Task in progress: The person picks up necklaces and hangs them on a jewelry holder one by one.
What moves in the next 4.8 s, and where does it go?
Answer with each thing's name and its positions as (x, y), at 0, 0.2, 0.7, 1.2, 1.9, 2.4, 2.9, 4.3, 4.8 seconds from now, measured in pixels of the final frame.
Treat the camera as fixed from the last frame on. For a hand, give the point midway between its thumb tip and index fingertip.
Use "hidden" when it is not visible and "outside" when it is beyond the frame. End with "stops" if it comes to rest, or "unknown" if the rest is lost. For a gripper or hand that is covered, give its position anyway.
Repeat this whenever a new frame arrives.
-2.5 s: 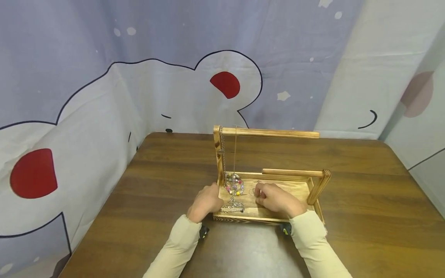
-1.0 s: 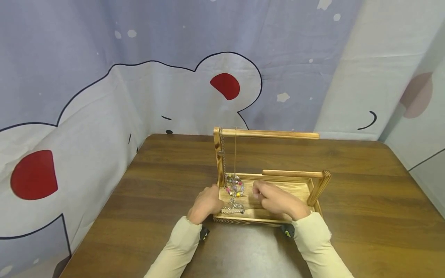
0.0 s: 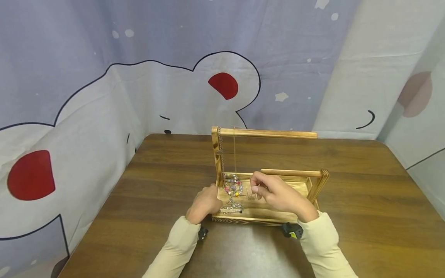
thin silver necklace with small pendant: (252, 195) (251, 195) (249, 193) (251, 185) (251, 168) (252, 159) (254, 161) (283, 162) (297, 163)
right hand: (251, 189) (250, 189) (251, 181) (254, 167) (256, 147) (256, 138) (259, 140) (291, 142) (308, 142)

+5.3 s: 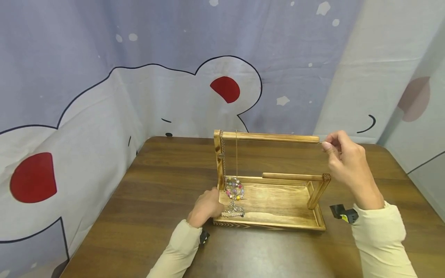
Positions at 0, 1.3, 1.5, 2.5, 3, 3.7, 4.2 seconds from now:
thin silver necklace with small pendant: (311, 164) (302, 153) (298, 152) (268, 147) (257, 144) (247, 145) (249, 155)
right hand: (321, 144) (310, 132) (304, 132) (274, 127) (262, 123) (251, 124) (258, 123)

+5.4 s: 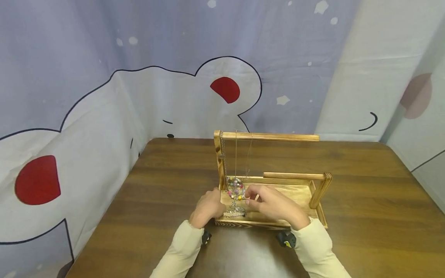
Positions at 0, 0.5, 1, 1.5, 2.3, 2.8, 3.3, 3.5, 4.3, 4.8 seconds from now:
chain necklace with pearl bar pendant: (235, 212) (235, 212) (232, 212) (232, 212) (232, 212) (234, 210) (237, 209) (237, 209) (241, 206) (242, 204)
right hand: (243, 201) (235, 211) (235, 211) (234, 214) (241, 215) (238, 205) (235, 197) (235, 194) (238, 189) (240, 185)

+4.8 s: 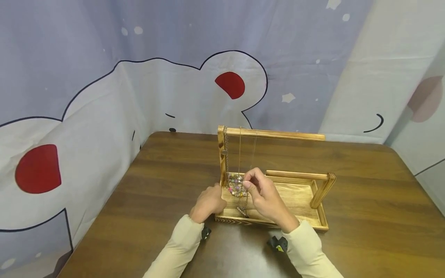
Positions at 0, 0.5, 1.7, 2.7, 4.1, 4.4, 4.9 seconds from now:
chain necklace with pearl bar pendant: (243, 202) (245, 200) (258, 178) (266, 176) (299, 173) (308, 172) (317, 167)
right hand: (242, 182) (244, 180) (261, 151) (269, 154) (307, 146) (319, 144) (329, 139)

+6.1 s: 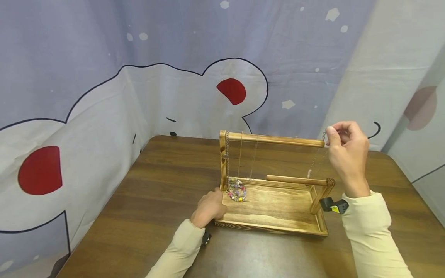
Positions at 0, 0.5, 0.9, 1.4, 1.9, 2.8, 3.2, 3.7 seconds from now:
chain necklace with pearl bar pendant: (316, 157) (314, 156) (309, 154) (302, 155) (285, 158) (270, 158) stops
right hand: (325, 130) (322, 127) (319, 126) (306, 130) (289, 133) (272, 136) (272, 139) (275, 143)

